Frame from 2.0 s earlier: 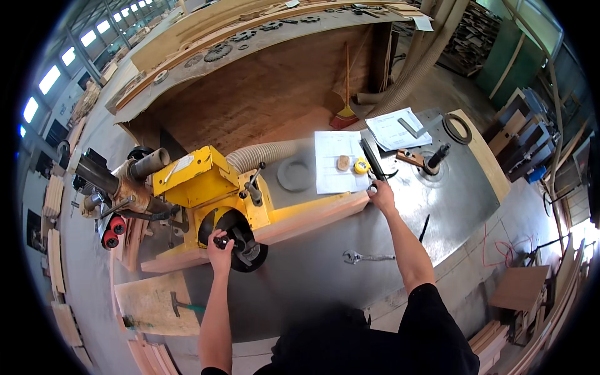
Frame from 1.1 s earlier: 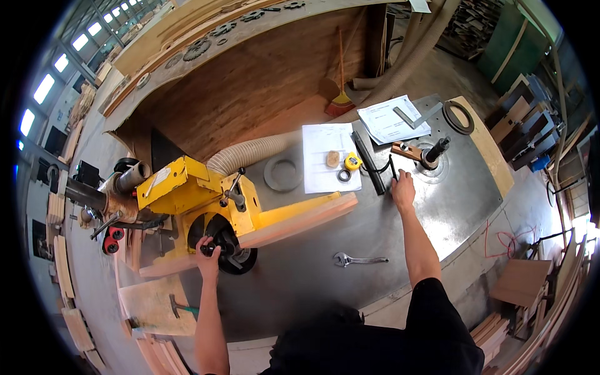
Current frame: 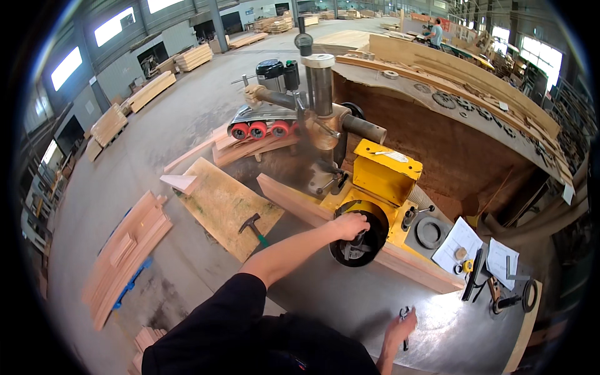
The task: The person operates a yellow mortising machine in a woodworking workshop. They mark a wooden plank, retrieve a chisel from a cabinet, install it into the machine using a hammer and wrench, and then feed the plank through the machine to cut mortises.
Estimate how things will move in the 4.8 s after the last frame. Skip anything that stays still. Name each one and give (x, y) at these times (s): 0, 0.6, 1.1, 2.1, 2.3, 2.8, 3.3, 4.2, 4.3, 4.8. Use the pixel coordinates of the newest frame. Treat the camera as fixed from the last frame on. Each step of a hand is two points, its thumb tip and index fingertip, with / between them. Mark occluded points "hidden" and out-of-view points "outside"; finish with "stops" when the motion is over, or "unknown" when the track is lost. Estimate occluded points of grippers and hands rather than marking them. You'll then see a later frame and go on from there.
green-handled claw hammer: (258, 234) (258, 234) (258, 234) (258, 234) (258, 234) (262, 240) (275, 259) (318, 305) (322, 307) (326, 309)
left hand: (356, 235)/(365, 230) (256, 290)/(259, 287) (246, 325)/(250, 322) (253, 301)/(254, 294) (270, 275)/(271, 263) (282, 272)/(281, 265) (298, 288)/(297, 281) (300, 293)/(300, 279) (302, 293)/(303, 280) (273, 283)/(274, 278)
right hand: (399, 318)/(413, 309) (366, 233)/(366, 225) (362, 226)/(368, 220) (363, 229)/(372, 225) (358, 226)/(368, 223) (360, 228)/(369, 224) (358, 224)/(368, 221) (358, 226)/(369, 224) (357, 225)/(368, 224) (361, 228)/(370, 227)

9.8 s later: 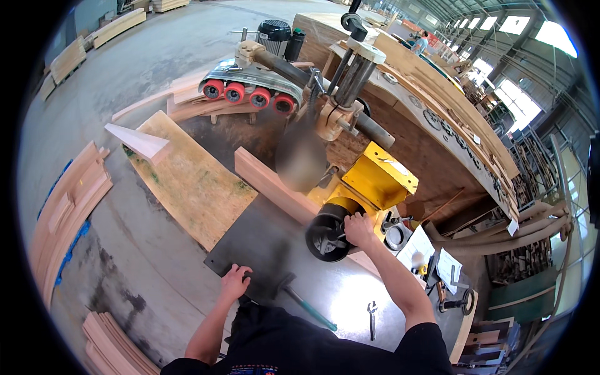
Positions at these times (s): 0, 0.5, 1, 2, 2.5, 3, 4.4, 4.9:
silver adjustable wrench: (372, 320) (372, 320) (377, 320) (358, 249) (342, 254) (328, 251) (324, 238) (342, 257)
green-handled claw hammer: (306, 305) (306, 305) (306, 305) (306, 305) (306, 305) (307, 311) (305, 317) (405, 329)
left hand: (249, 280)/(249, 273) (248, 280)/(249, 272) (243, 279)/(245, 271) (348, 240)/(351, 243) (338, 229)/(346, 239) (339, 226)/(338, 235) (337, 221)/(337, 235) (340, 227)/(348, 241)
right hand: (341, 226)/(351, 225) (344, 227)/(350, 232) (370, 306)/(376, 303) (356, 265)/(360, 249) (355, 286)/(361, 281) (294, 304)/(302, 301) (306, 310)/(307, 315) (407, 324)/(400, 329)

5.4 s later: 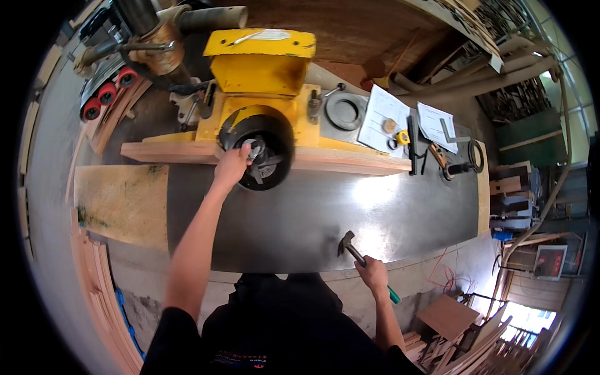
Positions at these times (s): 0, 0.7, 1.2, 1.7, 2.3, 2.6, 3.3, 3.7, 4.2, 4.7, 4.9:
silver adjustable wrench: (242, 159) (364, 158) (348, 140) (348, 140) hidden hidden hidden hidden hidden hidden hidden
green-handled claw hammer: (367, 268) (390, 183) (369, 137) (370, 130) stops
grey handwheel with black crank: hidden hidden hidden hidden (268, 270) (268, 270) (289, 260) (301, 255) (303, 257) (294, 245) (299, 251)
left hand: (248, 144)/(246, 161) (359, 157)/(368, 155) (242, 259)/(244, 255) (252, 250)/(252, 241) (236, 264)/(256, 249) (247, 265)/(263, 248) (240, 271)/(258, 253) (236, 270)/(252, 248) (229, 267)/(242, 246) (227, 267)/(240, 246) (235, 270)/(250, 254)
right hand: (355, 263)/(363, 266) (375, 177)/(374, 174) (357, 141)/(358, 132) (429, 223)/(429, 219) (282, 291)/(279, 290) (276, 253)/(268, 255) (287, 243)/(292, 241) (297, 244)/(298, 243) (291, 246)/(289, 248) (270, 246)/(273, 244) (287, 242)/(289, 239)

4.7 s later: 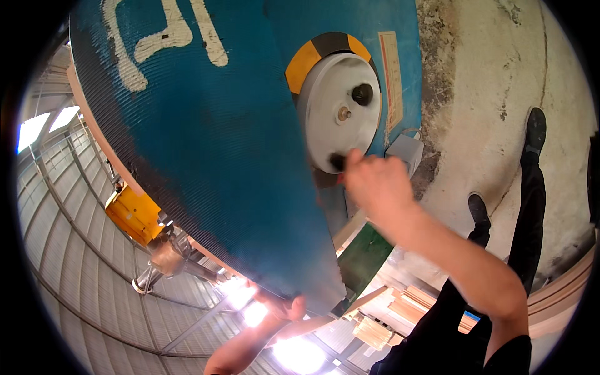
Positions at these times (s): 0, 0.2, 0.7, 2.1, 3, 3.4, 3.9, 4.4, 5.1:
left hand: (302, 298)/(257, 271) (302, 298)/(263, 271) (302, 292)/(252, 263) (328, 288)/(296, 263) outside unknown
right hand: (367, 163)/(364, 154) (374, 108)/(364, 102) (380, 71)/(374, 61) (381, 137)/(384, 143) unknown

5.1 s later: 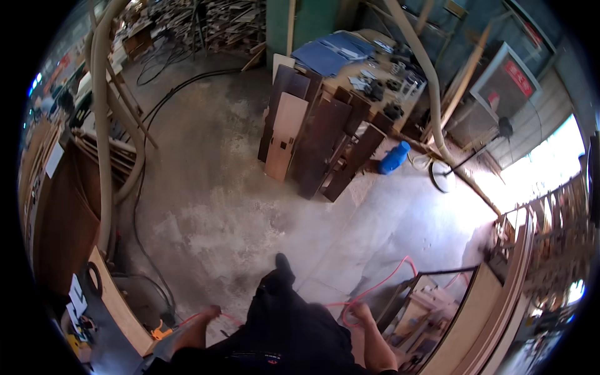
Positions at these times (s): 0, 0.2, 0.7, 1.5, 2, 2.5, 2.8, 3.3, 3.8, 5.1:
dark brown notched wooden plank: (322, 145) (322, 145) (318, 139) (287, 220) (251, 318) outside outside outside outside outside
left hand: (222, 307)/(224, 309) (223, 251)/(223, 251) (263, 285)/(268, 287) (335, 291)/(329, 293) (289, 361)/(280, 372) unknown
right hand: (349, 305)/(350, 305) (344, 246)/(345, 247) (339, 105)/(342, 98) (297, 167)/(283, 156) (285, 361)/(269, 362) outside outside outside unknown

